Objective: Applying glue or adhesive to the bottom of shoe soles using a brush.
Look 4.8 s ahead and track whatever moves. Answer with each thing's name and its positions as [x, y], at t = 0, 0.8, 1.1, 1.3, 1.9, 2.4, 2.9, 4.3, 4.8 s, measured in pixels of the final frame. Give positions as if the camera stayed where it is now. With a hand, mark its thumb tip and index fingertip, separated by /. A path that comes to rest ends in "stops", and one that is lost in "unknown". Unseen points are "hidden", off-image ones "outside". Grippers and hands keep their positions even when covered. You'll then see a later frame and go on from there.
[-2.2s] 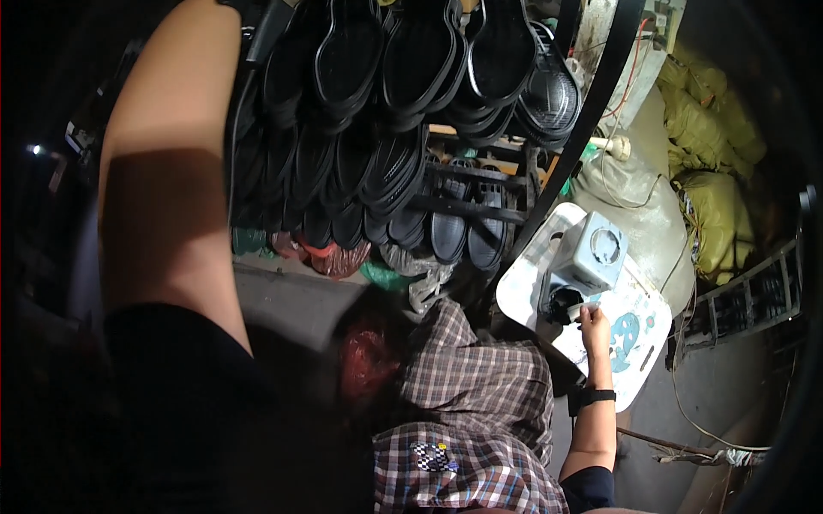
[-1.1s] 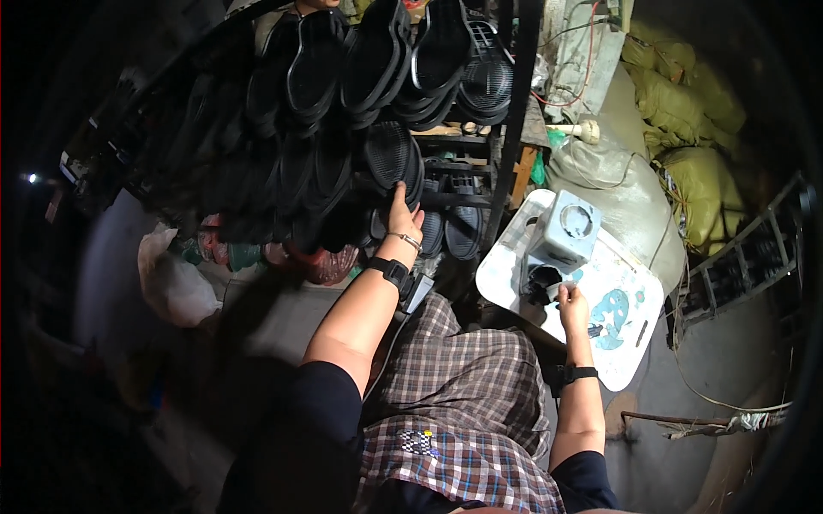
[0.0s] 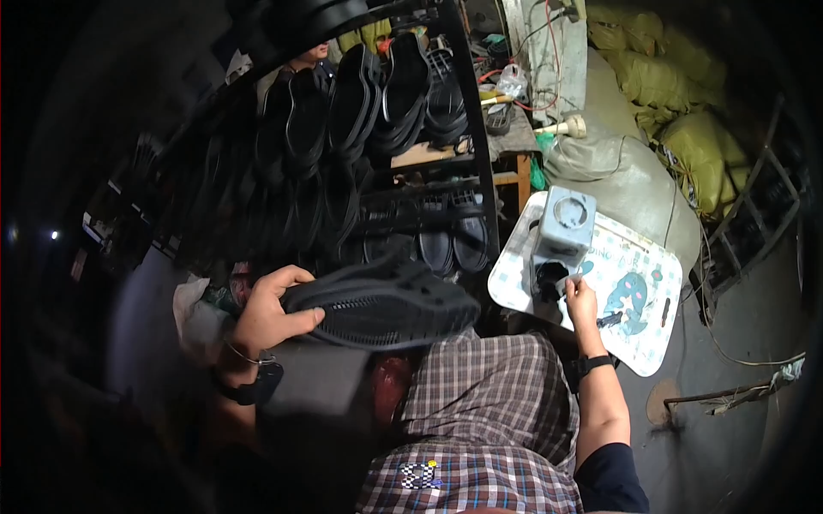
glue brush with translucent white handle: [564, 283] [566, 275] [571, 273] [557, 278] [574, 276] [519, 352] [516, 344] [511, 343] [499, 346]
stack of black shoe soles: [383, 298] [488, 377] [491, 369] [495, 369] [498, 377] stops
black rubber shoe sole: [379, 319] [482, 380] [482, 381] [482, 386] [472, 373] [478, 383] [476, 388] stops
left hand: [321, 317]/[318, 294] [514, 334]/[518, 308] [477, 373]/[459, 336] [469, 408]/[455, 378] [450, 384]/[481, 384] [457, 409]/[469, 373] [453, 417]/[466, 375] [436, 369]/[481, 378] [437, 371]/[481, 381]
right hand: [566, 279]/[570, 284] [567, 276]/[572, 277] [575, 273]/[578, 275] [557, 282]/[560, 279] [575, 275]/[574, 277] [532, 343]/[531, 337] [523, 339]/[523, 335] [519, 335]/[518, 330] [506, 341]/[507, 335]

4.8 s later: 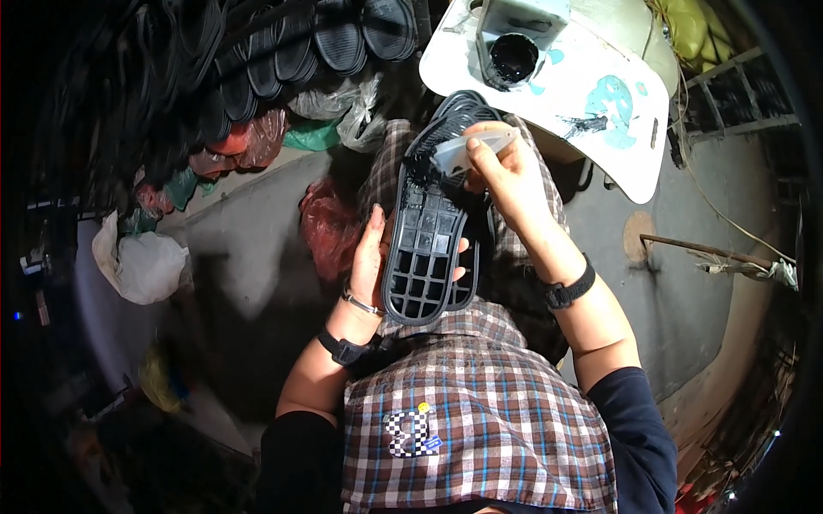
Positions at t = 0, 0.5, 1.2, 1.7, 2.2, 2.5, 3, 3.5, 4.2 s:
glue brush with translucent white handle: [460, 152] [456, 224] [446, 273] [508, 207] [472, 160] [471, 159] [473, 160] [538, 98] [522, 115]
black rubber shoe sole: [430, 221] [435, 213] [435, 212] [436, 222] [433, 251] [437, 252] [440, 252] [411, 213] [396, 210]
left hand: [372, 207]/[441, 209] [373, 198]/[439, 197] [378, 197]/[439, 197] [387, 206]/[453, 214] [387, 242]/[454, 247] [390, 243]/[458, 249] [396, 247]/[462, 253] [367, 226]/[438, 209] [368, 195]/[412, 162]
right hand: [472, 143]/[469, 134] [465, 226]/[460, 217] [460, 257]/[456, 245] [527, 203]/[514, 191] [499, 184]/[471, 163] [501, 181]/[473, 160] [496, 173]/[479, 158] [536, 106]/[534, 94] [548, 113]/[540, 108]

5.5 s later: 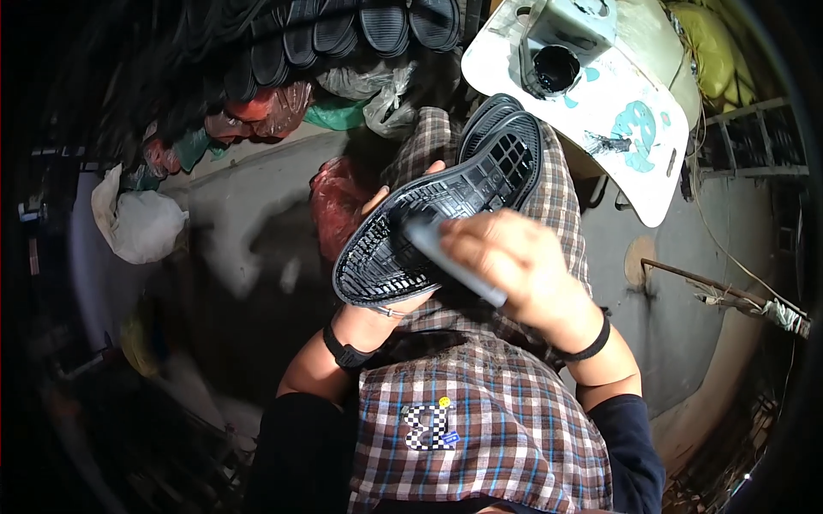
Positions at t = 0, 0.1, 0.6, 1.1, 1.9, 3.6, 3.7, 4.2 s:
glue brush with translucent white handle: [444, 253] [486, 213] [565, 86] [493, 225] [522, 174] [427, 273] [403, 297] [595, 177]
black rubber shoe sole: [440, 212] [438, 216] [439, 228] [430, 226] [426, 226] [446, 218] [444, 221] [426, 179]
left hand: [421, 203]/[447, 176] [473, 250]/[461, 182] [375, 195]/[438, 175] [375, 192]/[434, 170] [360, 197]/[417, 179] [402, 196]/[454, 179] [411, 197]/[458, 180] [360, 165]/[433, 156]
right hand: [470, 266]/[455, 242] [504, 232]/[496, 201] [568, 88]/[569, 83] [511, 243]/[500, 217] [544, 193]/[530, 167] [453, 289]/[432, 264] [434, 314]/[406, 289] [627, 188]/[609, 166]

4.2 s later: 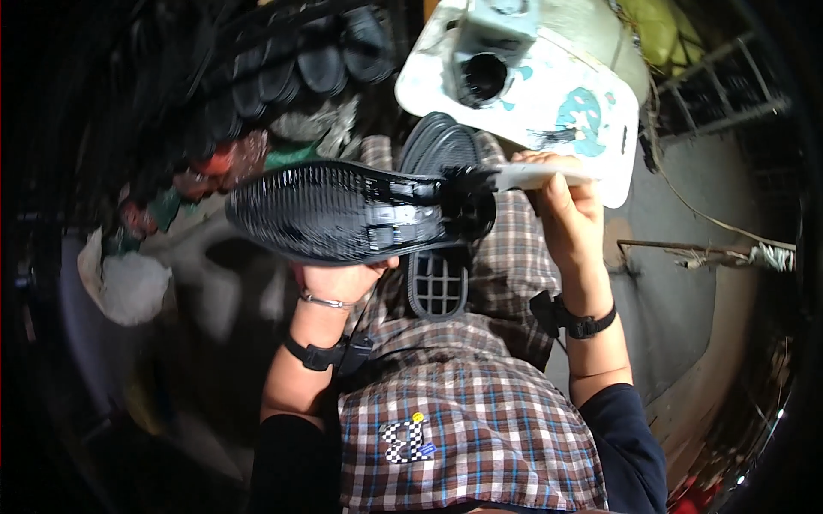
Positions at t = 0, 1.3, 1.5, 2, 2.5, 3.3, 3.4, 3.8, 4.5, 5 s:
glue brush with translucent white handle: [521, 176] [550, 132] [501, 92] [498, 81] [489, 131] [441, 166] [419, 192] [513, 112] [438, 164] [428, 166]
black rubber shoe sole: [364, 212] [554, 96] stops
black rubber shoe sole: [441, 224] [441, 224] [424, 225] [441, 229] [376, 230] [386, 239] [386, 240] [378, 228] [390, 218] [390, 227]
left hand: [302, 209]/[364, 190] [372, 219]/[365, 203] [399, 293]/[376, 248] [433, 298]/[421, 258] [344, 275]/[362, 226] [358, 302]/[364, 238] [360, 301]/[366, 238] [336, 296]/[387, 259] [344, 244]/[403, 238] [323, 232]/[396, 227]
right hand: [556, 179]/[535, 161] [565, 136]/[559, 130] [506, 97]/[508, 88] [503, 79]/[503, 76] [513, 118]/[504, 112] [456, 152]/[455, 149] [429, 181]/[430, 174] [521, 101]/[522, 98] [449, 150]/[445, 146] [442, 153]/[441, 147]

